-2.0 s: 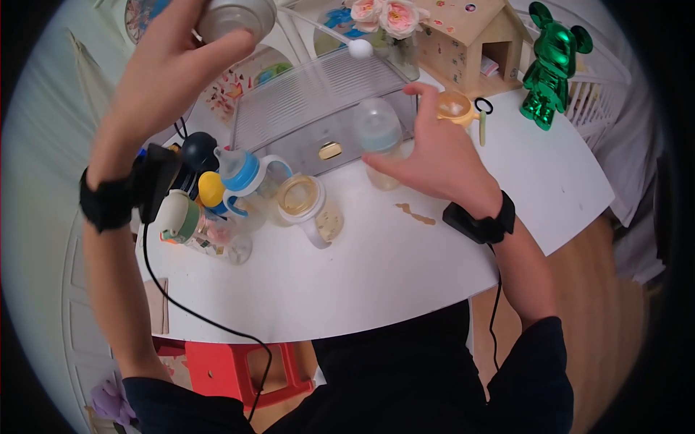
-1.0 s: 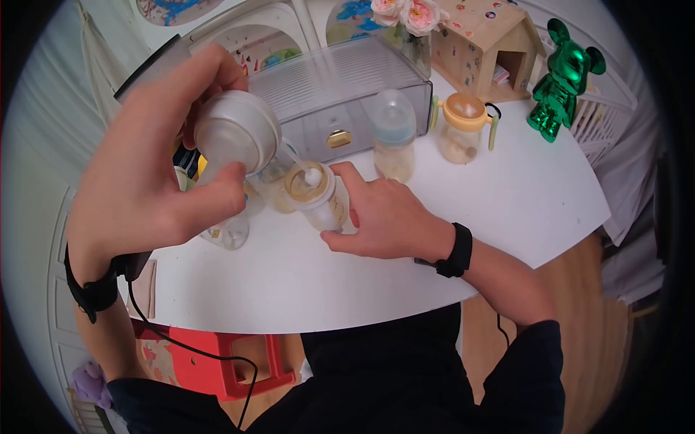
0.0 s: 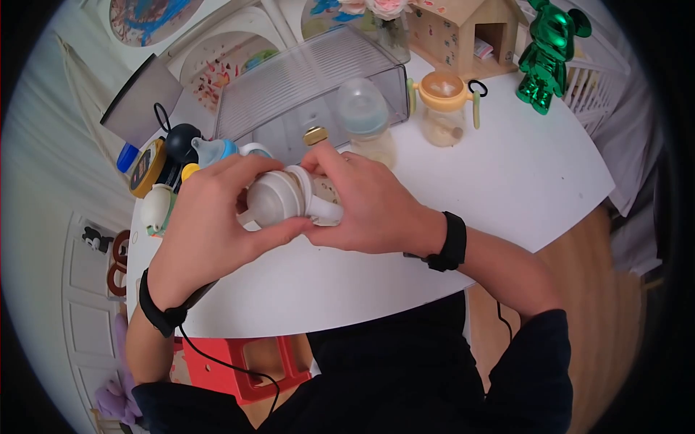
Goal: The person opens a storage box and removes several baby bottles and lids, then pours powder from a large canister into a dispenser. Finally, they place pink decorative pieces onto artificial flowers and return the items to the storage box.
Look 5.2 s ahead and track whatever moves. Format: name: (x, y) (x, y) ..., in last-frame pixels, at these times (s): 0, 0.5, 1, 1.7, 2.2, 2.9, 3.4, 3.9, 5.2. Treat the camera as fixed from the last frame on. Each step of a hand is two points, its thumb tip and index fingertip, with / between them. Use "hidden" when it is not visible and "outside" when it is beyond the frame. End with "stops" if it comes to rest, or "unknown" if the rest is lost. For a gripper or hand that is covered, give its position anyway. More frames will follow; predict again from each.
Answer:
white nipple lid with weighted straw: (276, 200) (262, 213) (267, 224) (265, 238) (269, 236) (301, 202) (301, 213) (299, 215) (295, 216)
patterned baby bottle with white handles: (323, 200) (317, 208) (318, 220) (321, 225) (323, 223) (343, 202) (343, 214) stops
left hand: (298, 230)/(275, 171) (284, 239)/(261, 189) (273, 269)/(259, 198) (284, 270)/(268, 202) (293, 272)/(275, 197) (296, 228)/(288, 210) (295, 241)/(297, 230) (295, 244)/(287, 222) (291, 247)/(285, 232)
right hand: (307, 227)/(312, 173) (309, 239)/(293, 188) (310, 249)/(291, 194) (316, 255)/(294, 204) (317, 258)/(297, 204) (322, 235)/(300, 167) (326, 245)/(297, 180) (319, 242)/(303, 183) (321, 235)/(304, 181)

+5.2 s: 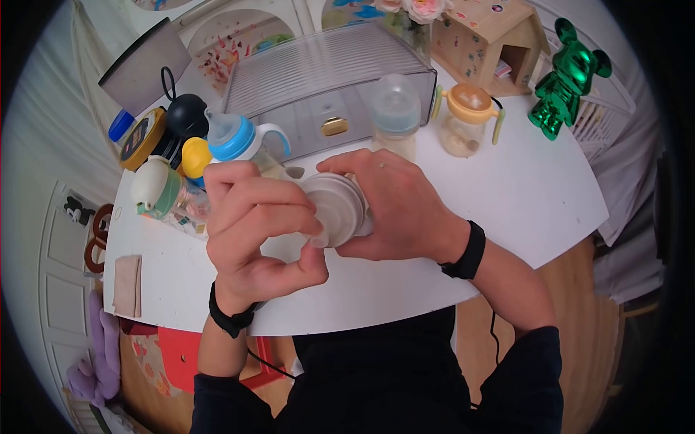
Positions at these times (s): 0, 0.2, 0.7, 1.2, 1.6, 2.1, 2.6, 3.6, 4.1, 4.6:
white nipple lid with weighted straw: (331, 210) (330, 212) (326, 201) (328, 169) outside (311, 5) stops
patterned baby bottle with white handles: (365, 216) (365, 216) (364, 204) (366, 195) (336, 43) (328, 49) (315, 46) stops
baby bottle with blue collar and handles: (248, 151) (248, 151) (248, 151) (248, 151) (248, 151) (248, 151) (248, 151) (218, 244) (167, 258) (160, 243)
clear bottle with green and cream flip lid: (177, 199) (177, 199) (177, 199) (177, 199) (177, 199) (169, 200) (126, 206) stops
baby bottle with pale blue collar and clear cap: (395, 116) (395, 116) (395, 116) (395, 116) (395, 116) (395, 116) (395, 116) (499, 152) (504, 130) (502, 120)
left hand: (307, 243)/(310, 227) (309, 241)/(310, 221) (299, 224)/(294, 207) (269, 228)/(259, 201) (142, 215)/(108, 186) (184, 196)/(142, 168) (159, 196)/(95, 166) (229, 241)/(178, 208) (179, 248)/(138, 227) (174, 230)/(136, 211)
right hand: (335, 233)/(331, 173) (335, 237)/(330, 175) (337, 227)/(335, 165) (335, 226)/(345, 141) (321, 35)/outside (310, 41)/(341, 16) (348, 82)/(367, 35) (493, 155)/(516, 104) (498, 124)/(517, 83) (483, 71)/(505, 43)

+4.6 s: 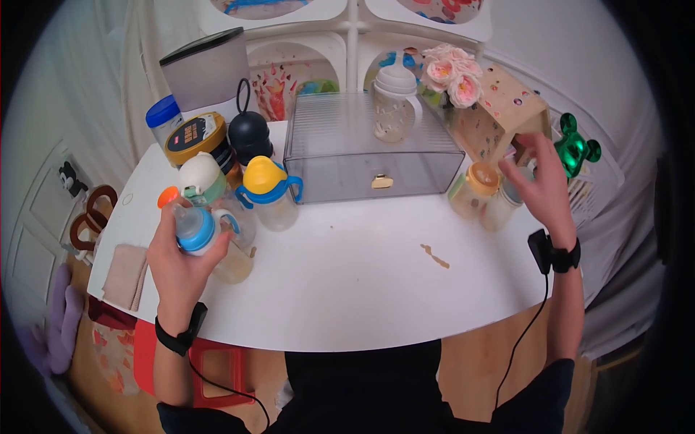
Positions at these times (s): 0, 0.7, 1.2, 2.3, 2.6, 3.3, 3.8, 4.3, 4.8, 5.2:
white nipple lid with weighted straw: (395, 80) (397, 80) (513, 138) (513, 207) stops
patterned baby bottle with white handles: (393, 117) (393, 118) (494, 185) (494, 227) stops
baby bottle with pale blue collar and clear cap: (507, 197) (520, 183) stops
clear plastic drawer with gold knob: (375, 155) (375, 155) (375, 155) (375, 155) (375, 155) (368, 157) (369, 166) (374, 189) (374, 200) (373, 204)
left hand: (229, 236)/(190, 206) (271, 231)/(278, 203) (265, 226)/(262, 198) (383, 215)/(390, 179) (387, 205)/(390, 179) (379, 187)/(371, 179) (386, 198)/(380, 190) (388, 225)/(384, 223) (391, 245)/(387, 245) (390, 250)/(386, 248)
right hand: (503, 163)/(522, 143) (396, 114)/(418, 114) (512, 180)/(527, 181) (521, 238)/(533, 218) (450, 237)/(447, 211) (456, 212)/(461, 190) (446, 202)/(442, 167) (453, 211)/(450, 195) (446, 218)/(452, 206) (431, 201)/(432, 180)

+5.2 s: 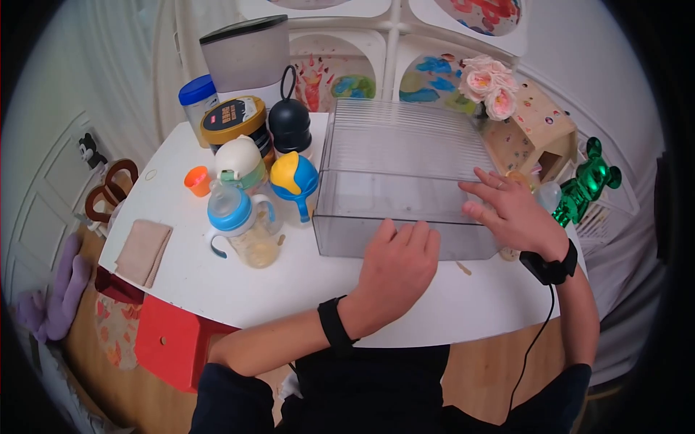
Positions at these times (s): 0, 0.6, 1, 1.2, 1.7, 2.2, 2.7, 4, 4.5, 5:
baby bottle with blue collar and handles: (243, 226) (243, 226) (243, 226) (243, 226) (243, 226) (243, 227) (236, 199) (347, 243) (346, 252) (342, 250)
clear plastic drawer with gold knob: (406, 205) (405, 222) (404, 224) (418, 236) stops
left hand: (422, 251)/(419, 249) (421, 279)/(415, 288) (417, 289)/(414, 287) (397, 302)/(389, 294) (225, 244)/(196, 236) (236, 228)/(204, 186) (212, 218)/(134, 135) (370, 217)/(336, 195) (385, 225)/(356, 205) (358, 242)/(354, 217)
right hand: (466, 208)/(466, 187) (469, 212)/(469, 189) (469, 230)/(473, 201) (459, 292)/(463, 240) (471, 295)/(476, 249) (485, 291)/(497, 253) (452, 275)/(462, 267) (453, 306)/(465, 300) (454, 306)/(457, 299) (453, 306)/(457, 299)

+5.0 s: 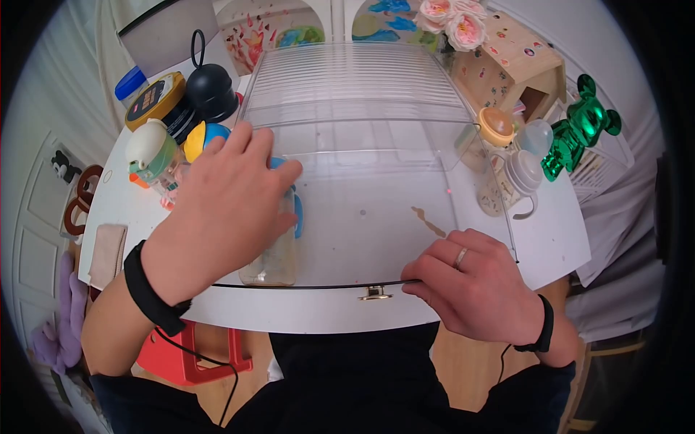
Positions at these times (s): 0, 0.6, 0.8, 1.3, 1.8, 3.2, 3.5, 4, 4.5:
white nipple lid with weighted straw: (525, 170) (525, 170) (525, 170) (525, 170) (525, 170) (376, 160) (343, 185) (330, 182) (325, 178)
patterned baby bottle with white handles: (498, 193) (498, 193) (498, 193) (498, 193) (498, 193) (363, 226) (337, 241) (334, 236) (332, 230)
left hand: (286, 214)/(276, 184) (275, 242)/(288, 226) (280, 245)/(288, 227) (281, 251)/(284, 229) (287, 264)/(281, 233) (286, 266)/(286, 181) (291, 259)/(291, 174) (287, 264)/(291, 181) (288, 263)/(294, 182)
right hand: (414, 287)/(417, 280) (414, 287)/(417, 280) (413, 288)/(417, 280) (409, 287)/(417, 279) (457, 262)/(472, 258) (361, 182)/(385, 141) (322, 190)/(350, 175) (320, 210)/(336, 160) (310, 198)/(331, 166)

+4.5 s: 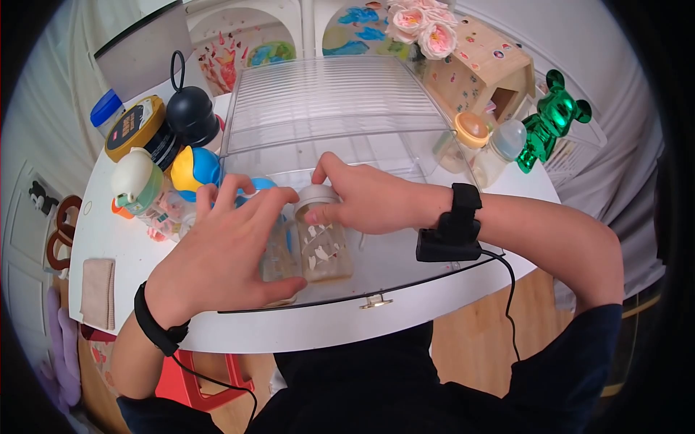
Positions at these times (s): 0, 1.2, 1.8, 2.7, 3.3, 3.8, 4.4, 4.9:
white nipple lid with weighted straw: (317, 196) (322, 212) (314, 215) stops
patterned baby bottle with white handles: (325, 245) (327, 263) (322, 264) (322, 262) (318, 259) stops
baby bottle with blue collar and handles: (275, 241) (260, 219) (259, 216) stops
baby bottle with orange collar and green handles: (463, 141) (463, 141) (463, 141) (503, 79) (390, 231) (377, 245) (376, 241) (374, 240)
left hand: (292, 283)/(290, 204) (338, 335)/(342, 273) (315, 315)/(336, 274) (313, 311)/(337, 273) (315, 312)/(336, 274) (315, 311)/(334, 274) (317, 309)/(336, 256) (313, 307)/(327, 254)
right hand: (305, 218)/(320, 183) (300, 196)/(312, 193) (487, 98)/(480, 78) (517, 98)/(508, 6) (358, 207)/(406, 193) (358, 214)/(375, 191) (368, 210)/(384, 201) (379, 226)/(386, 202)

